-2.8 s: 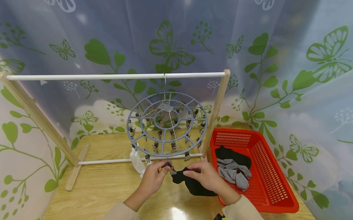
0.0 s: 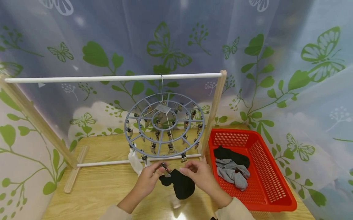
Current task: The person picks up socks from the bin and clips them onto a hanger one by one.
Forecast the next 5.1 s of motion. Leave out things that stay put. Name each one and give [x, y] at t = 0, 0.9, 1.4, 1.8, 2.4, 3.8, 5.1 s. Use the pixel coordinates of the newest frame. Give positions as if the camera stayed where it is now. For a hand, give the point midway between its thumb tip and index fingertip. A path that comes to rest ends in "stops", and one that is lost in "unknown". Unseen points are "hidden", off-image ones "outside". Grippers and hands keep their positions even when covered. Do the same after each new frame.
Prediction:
black sock: [181, 184] [164, 177] stops
left hand: [168, 163] [158, 159] [152, 160] [165, 163] [173, 158] stops
right hand: [182, 167] [178, 158] [175, 163] [174, 165] [172, 166] [172, 169] [195, 160]

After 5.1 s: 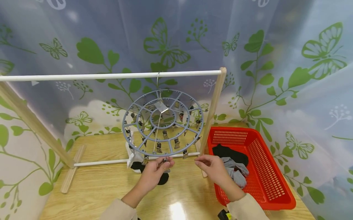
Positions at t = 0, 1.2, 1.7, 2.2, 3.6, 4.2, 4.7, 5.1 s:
gray sock: [233, 166] [233, 166] [233, 166] [233, 166] [217, 167] [220, 165] [217, 167] [215, 169]
left hand: [172, 158] [171, 159] [170, 159] [168, 159] [165, 159] [168, 160] stops
right hand: [194, 159] [214, 148] [216, 149] [216, 152] [213, 159] [219, 153] [217, 153] [217, 150]

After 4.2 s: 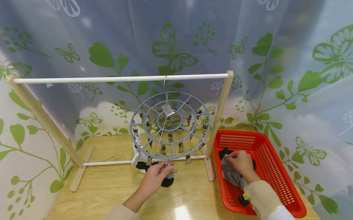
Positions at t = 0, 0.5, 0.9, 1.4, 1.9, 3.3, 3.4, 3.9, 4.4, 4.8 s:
gray sock: [228, 167] [227, 168] [226, 167] [221, 168] [216, 172] [198, 186] [197, 186] [186, 185] [182, 185] [181, 184]
right hand: [225, 157] [224, 156] [223, 153] [215, 152] [208, 155] [189, 165] [189, 166] [185, 167] [184, 172] [182, 172]

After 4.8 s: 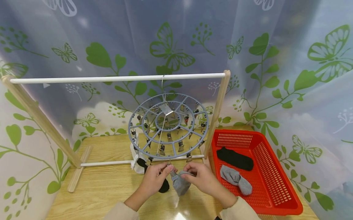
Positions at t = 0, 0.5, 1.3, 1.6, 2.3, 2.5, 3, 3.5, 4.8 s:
gray sock: [181, 183] [180, 186] [183, 186] [181, 183] [149, 168] stops
left hand: [175, 165] [175, 165] [175, 167] [175, 167] [172, 161] [170, 159] [167, 158] [159, 158] [179, 158]
right hand: [181, 171] [181, 173] [180, 171] [180, 171] [187, 160] [186, 157] [184, 162] [183, 165] [176, 169]

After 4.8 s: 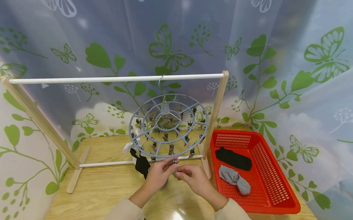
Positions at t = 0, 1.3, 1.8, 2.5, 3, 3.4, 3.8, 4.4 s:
gray sock: [234, 179] [234, 179] [234, 179] [234, 179] [234, 179] [234, 179] [228, 178] [227, 179]
right hand: [175, 169] [178, 172] [198, 163] [214, 153] [216, 161] [218, 163] [218, 165] [222, 170]

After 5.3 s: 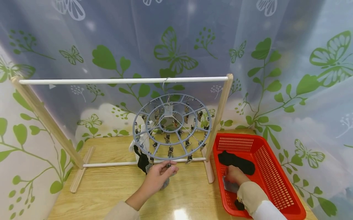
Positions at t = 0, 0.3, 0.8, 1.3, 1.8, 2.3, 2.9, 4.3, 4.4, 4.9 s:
gray sock: [230, 185] [230, 183] [233, 179] [233, 178] [225, 173] [217, 170] [208, 176] [200, 182] [200, 182] [200, 185]
right hand: [224, 175] [226, 170] [225, 164] [222, 160] [220, 155] [211, 158] [201, 163] [189, 170] [189, 170] [187, 172]

